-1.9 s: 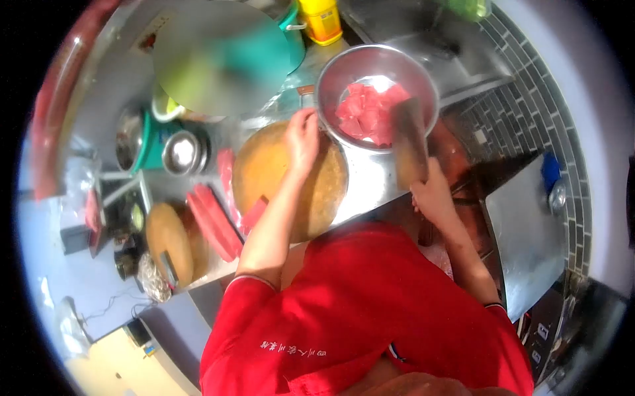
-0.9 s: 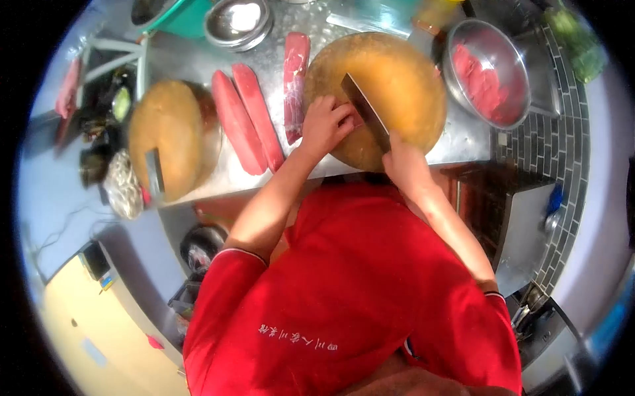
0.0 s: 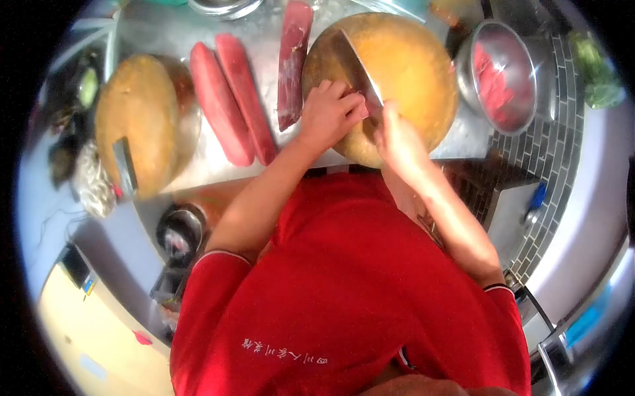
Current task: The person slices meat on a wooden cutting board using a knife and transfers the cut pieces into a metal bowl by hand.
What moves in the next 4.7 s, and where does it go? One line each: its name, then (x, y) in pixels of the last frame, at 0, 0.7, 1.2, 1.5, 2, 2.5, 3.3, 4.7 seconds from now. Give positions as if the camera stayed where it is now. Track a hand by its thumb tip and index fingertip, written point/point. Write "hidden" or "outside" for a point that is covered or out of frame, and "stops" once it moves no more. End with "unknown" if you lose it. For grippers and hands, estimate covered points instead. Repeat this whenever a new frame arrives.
steel cleaver: (358, 74) (384, 118) (359, 75) (383, 117) (377, 109) (364, 78) (389, 84) (392, 96)
short block of red meat: (356, 107) (358, 112) (357, 110) (357, 108) (356, 110) (352, 110) (375, 94) (366, 89)
left hand: (364, 110)/(360, 105) (359, 110)/(358, 106) (356, 110)/(354, 105) (355, 109)/(354, 103) (353, 107)/(352, 104) (354, 124)/(356, 105) (370, 92)/(368, 86) (365, 93)/(364, 86)
right hand: (380, 128)/(387, 114) (409, 180)/(415, 164) (385, 130)/(390, 115) (409, 176)/(415, 160) (405, 167)/(409, 151) (388, 122)/(393, 107) (424, 144)/(427, 129) (428, 151)/(428, 131)

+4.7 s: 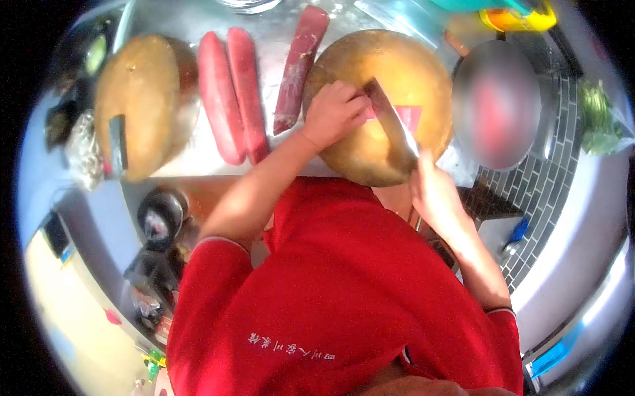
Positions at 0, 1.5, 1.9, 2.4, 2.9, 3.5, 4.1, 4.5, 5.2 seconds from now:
steel cleaver: (391, 121) (366, 77) (386, 121) (388, 123) (362, 79) (382, 122) (365, 89) (375, 110) (373, 107)
left hand: (365, 112)/(365, 106) (364, 114)/(363, 106) (364, 115)/(362, 105) (361, 115)/(360, 106) (350, 118)/(355, 106) (359, 115)/(358, 105) stops
right hand: (416, 179)/(420, 160) (387, 128)/(392, 111) (409, 169)/(411, 149) (415, 175)/(416, 155) (383, 126)/(391, 111) (412, 177)/(413, 162) (384, 137)/(390, 120) (399, 161)/(405, 145) (395, 152)/(398, 135)

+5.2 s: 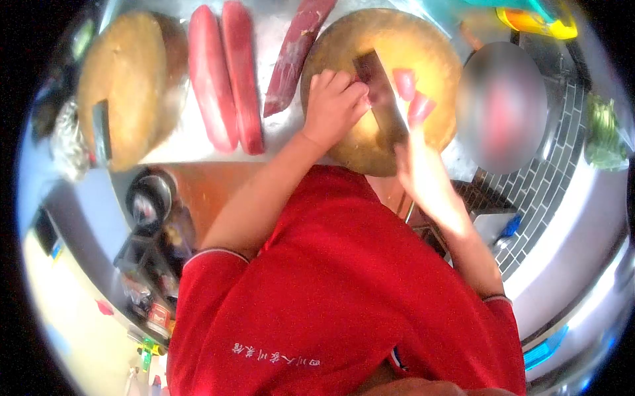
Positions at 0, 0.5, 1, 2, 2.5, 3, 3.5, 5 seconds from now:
steel cleaver: (382, 97) (386, 109) (364, 72) (362, 67) (354, 66) (358, 69) (376, 101) (372, 103)
short block of red meat: (365, 97) (365, 99) (362, 104) (360, 102) (358, 103) (357, 102) (356, 101) (348, 105)
left hand: (362, 103)/(362, 93) (365, 102)/(362, 92) (355, 100)/(358, 90) (355, 101)/(356, 90) (355, 101)/(355, 90) (353, 101)/(353, 91) (355, 101)/(353, 90) (349, 99)/(347, 91)
right hand: (403, 148)/(408, 130) (408, 165)/(415, 145) (381, 140)/(392, 124) (379, 129)/(388, 113) (378, 130)/(384, 111) (376, 136)/(384, 119) (394, 163)/(402, 139) (396, 173)/(404, 149)

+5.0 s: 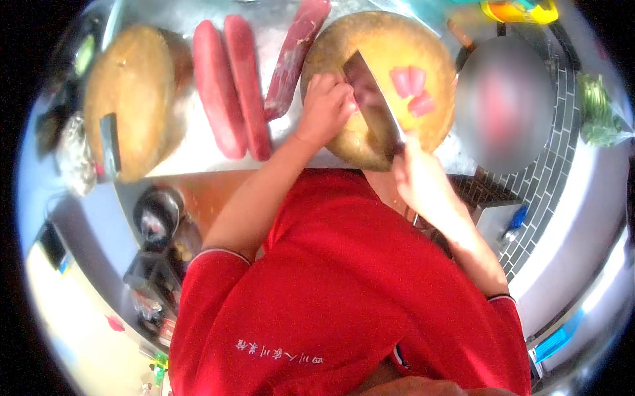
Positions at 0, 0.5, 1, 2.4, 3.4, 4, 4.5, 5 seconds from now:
steel cleaver: (373, 101) (381, 75) (401, 111) (427, 134) (491, 149) (514, 158) (426, 126) (410, 119)
short block of red meat: (351, 104) (357, 108) (376, 119) (386, 122) (439, 142) (407, 126) (382, 115) (407, 118)
bunch of red meat slices: (412, 89) (412, 89) (412, 89) (424, 88) (509, 116) (537, 142) hidden hidden
left hand: (351, 100)/(349, 93) (347, 99)/(346, 95) (347, 100)/(348, 98) (348, 101)/(352, 96) (511, 123)/(520, 106) (412, 54)/(403, 44) (346, 110)/(341, 101) (391, 126)/(395, 121)
right hand: (401, 165)/(406, 141) (393, 121)/(396, 103) (419, 158)/(423, 144) (442, 179)/(446, 164) (483, 173)/(487, 161) (502, 194)/(505, 183) (440, 173)/(442, 150) (434, 170)/(436, 159)

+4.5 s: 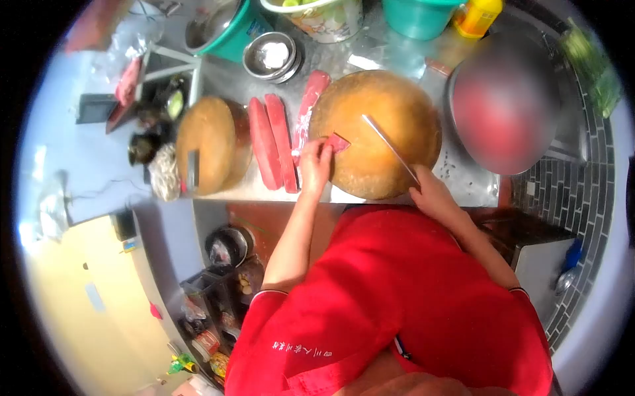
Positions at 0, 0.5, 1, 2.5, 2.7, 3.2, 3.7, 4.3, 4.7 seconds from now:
steel cleaver: (390, 148) (373, 145) (368, 145) (372, 156) (371, 154) (372, 152) (365, 142) (359, 139) (359, 143)
short block of red meat: (336, 143) (359, 142) (364, 152) (359, 149) (360, 150) (360, 148) (356, 148) stops
left hand: (329, 148)/(325, 142) (364, 155)/(362, 149) (366, 155)/(365, 146) (363, 157)/(363, 149) (363, 156)/(363, 147) (364, 156)/(362, 147) (360, 155)/(358, 147) stops
right hand: (414, 188)/(413, 168) (403, 185)/(404, 175) (403, 188)/(401, 178) (412, 198)/(409, 186) (405, 191)/(403, 181) (406, 193)/(407, 183) (392, 176)/(393, 166) (388, 174)/(388, 164) (388, 181)/(387, 170)

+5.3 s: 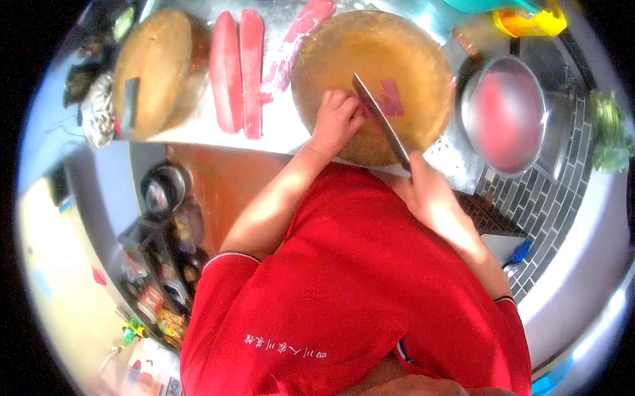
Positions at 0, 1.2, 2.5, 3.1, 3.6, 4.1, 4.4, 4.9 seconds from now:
steel cleaver: (381, 120) (384, 110) (376, 121) (350, 87) (343, 77) (366, 113) (367, 115) (372, 124)
right hand: (409, 179)/(412, 166) (408, 167)/(412, 155) (403, 172)/(408, 159) (381, 140)/(382, 129) (373, 130)/(374, 116) (399, 169)/(402, 158) (395, 166)/(397, 155) (401, 179)/(404, 163)

